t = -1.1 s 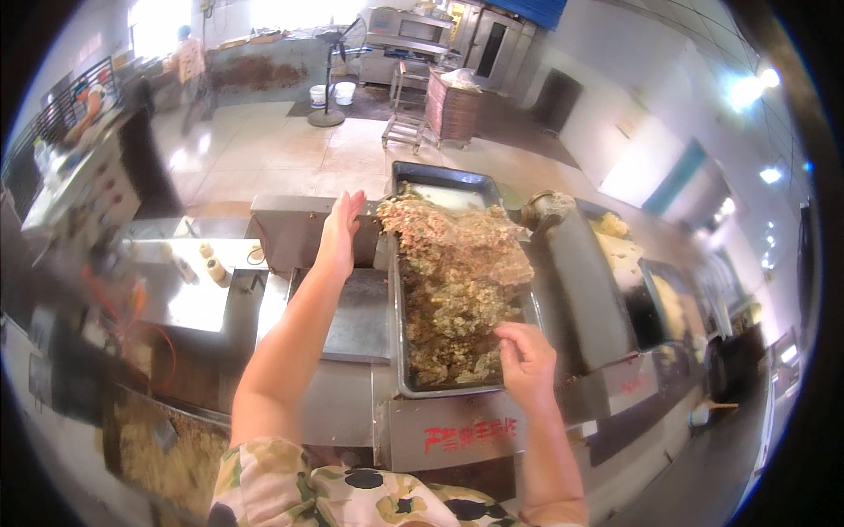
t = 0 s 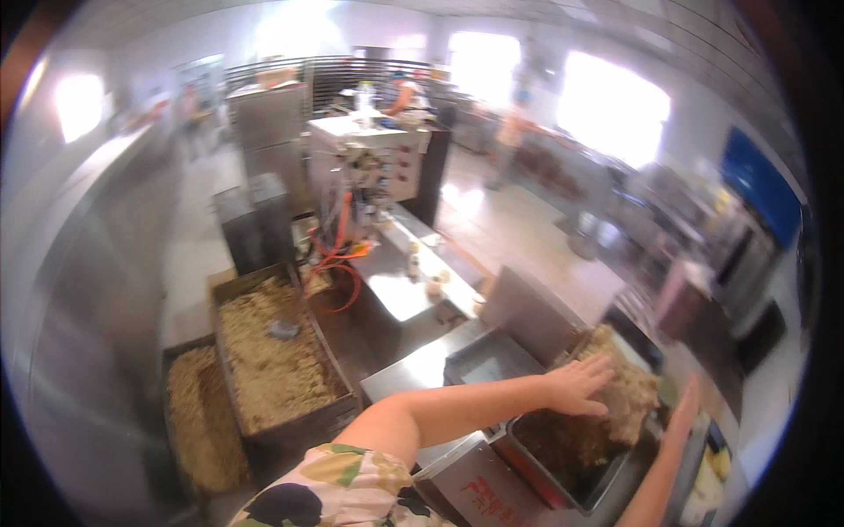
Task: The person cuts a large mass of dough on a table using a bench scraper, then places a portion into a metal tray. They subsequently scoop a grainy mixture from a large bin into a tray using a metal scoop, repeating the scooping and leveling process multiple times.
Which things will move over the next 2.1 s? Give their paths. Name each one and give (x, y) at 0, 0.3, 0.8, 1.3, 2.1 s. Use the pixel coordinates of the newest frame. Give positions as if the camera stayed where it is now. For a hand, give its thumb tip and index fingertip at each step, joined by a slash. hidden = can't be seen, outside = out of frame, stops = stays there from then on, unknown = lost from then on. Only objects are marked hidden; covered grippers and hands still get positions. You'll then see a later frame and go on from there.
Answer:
slab of grainy filling mixture: (624, 389) (610, 376) (607, 387) (619, 397) (614, 399)
left hand: (600, 410)/(608, 368) (597, 403)/(595, 359) (601, 396)/(593, 351) (595, 391)/(592, 351) (562, 431)/(575, 418)
right hand: (691, 385)/(691, 376) (643, 355)/(639, 358) (633, 372)/(630, 372) (559, 455)/(581, 423) (585, 446)/(586, 432)

